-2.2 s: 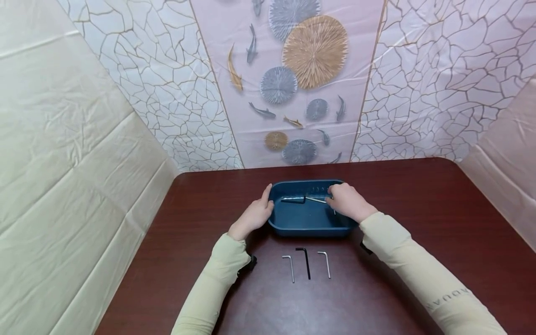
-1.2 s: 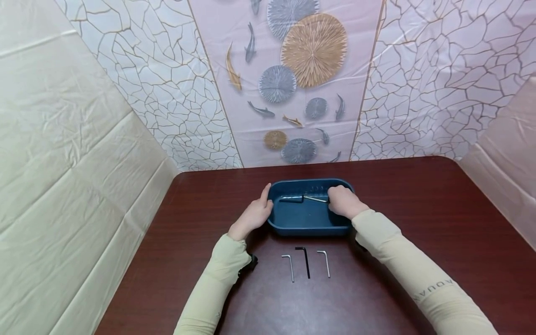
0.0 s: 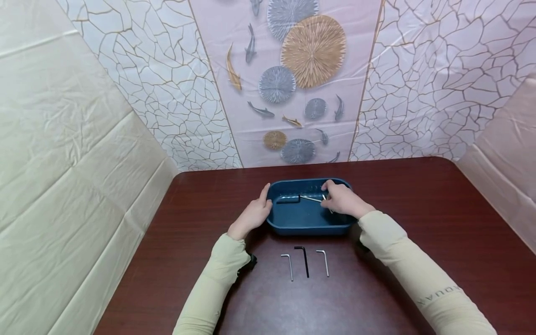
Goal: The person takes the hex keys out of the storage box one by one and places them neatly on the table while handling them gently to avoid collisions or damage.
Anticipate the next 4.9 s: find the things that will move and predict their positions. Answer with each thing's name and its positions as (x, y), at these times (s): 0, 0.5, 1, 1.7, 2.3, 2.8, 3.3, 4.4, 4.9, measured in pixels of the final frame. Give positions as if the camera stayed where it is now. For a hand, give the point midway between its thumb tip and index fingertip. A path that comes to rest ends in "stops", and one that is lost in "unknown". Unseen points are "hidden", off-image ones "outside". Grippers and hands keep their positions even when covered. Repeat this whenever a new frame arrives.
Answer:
silver hex key: (327, 204) (329, 195) (338, 204) (346, 241) (347, 257) stops
right hand: (326, 195) (330, 191) (336, 199) (345, 233) (345, 248) (344, 252) stops

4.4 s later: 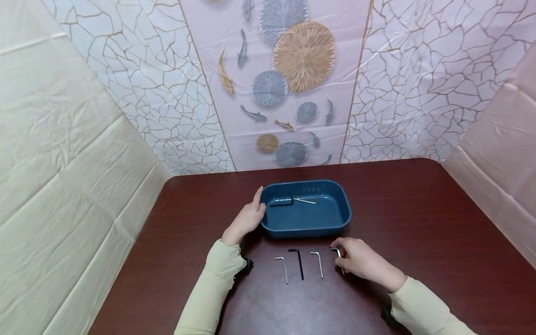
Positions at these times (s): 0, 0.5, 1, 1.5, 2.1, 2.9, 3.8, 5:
right hand: (338, 253) (339, 253) (338, 253) (338, 253) (339, 253) (340, 245) (338, 207) (313, 190)

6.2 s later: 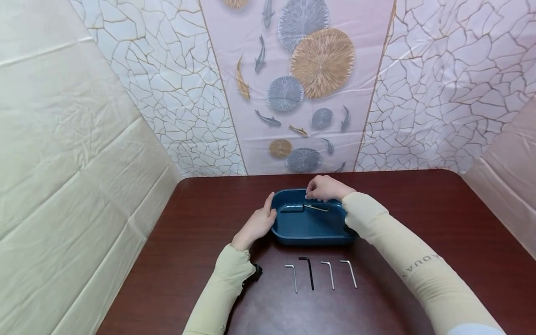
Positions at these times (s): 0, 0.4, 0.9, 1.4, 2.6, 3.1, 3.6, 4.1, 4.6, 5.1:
black hex key: (294, 211) (294, 211) (293, 212) (293, 214) (302, 225) (301, 225) (310, 226) (311, 225) (314, 214) (332, 199)
right hand: (311, 196) (308, 203) (307, 206) (307, 213) (312, 216) (310, 216) (306, 217) (307, 217) (310, 204) (331, 189)

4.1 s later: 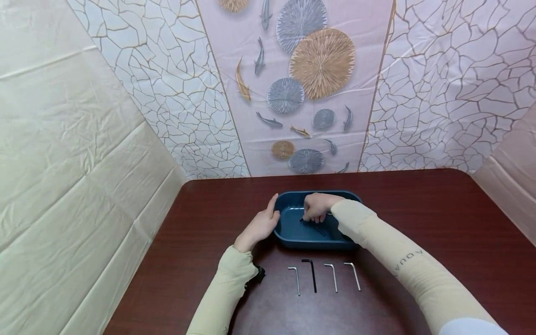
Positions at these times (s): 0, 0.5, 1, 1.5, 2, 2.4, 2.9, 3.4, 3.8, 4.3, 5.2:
black hex key: (313, 226) (317, 215) (335, 200) (371, 206) (395, 228) (399, 255) (389, 269) (387, 273) (385, 272) stops
right hand: (310, 218) (312, 206) (333, 191) (368, 196) (394, 217) (394, 243) (388, 255) (384, 256) (381, 256) stops

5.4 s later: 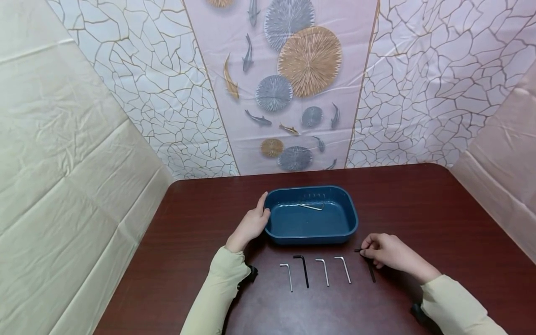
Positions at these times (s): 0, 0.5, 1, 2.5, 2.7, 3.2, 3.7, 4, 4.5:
pale gold hex key: (311, 207) (311, 207) (311, 207) (311, 207) (311, 207) (311, 207) (311, 209) (312, 216) (317, 223)
right hand: (366, 251) (366, 250) (368, 225) (324, 197) (320, 201) (321, 209) (320, 211) (321, 214) (323, 217)

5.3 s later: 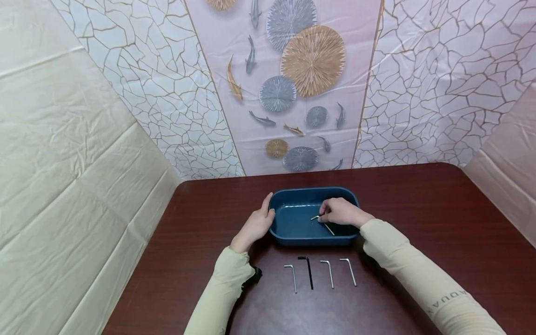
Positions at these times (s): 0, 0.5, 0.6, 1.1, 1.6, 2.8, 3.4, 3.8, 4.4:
pale gold hex key: (326, 224) (326, 225) (326, 224) (327, 225) (330, 218) (351, 201) (404, 216) (407, 241) (403, 258)
right hand: (324, 217) (327, 223) (327, 223) (329, 223) (329, 216) (349, 195) (398, 207) (402, 230) (399, 247)

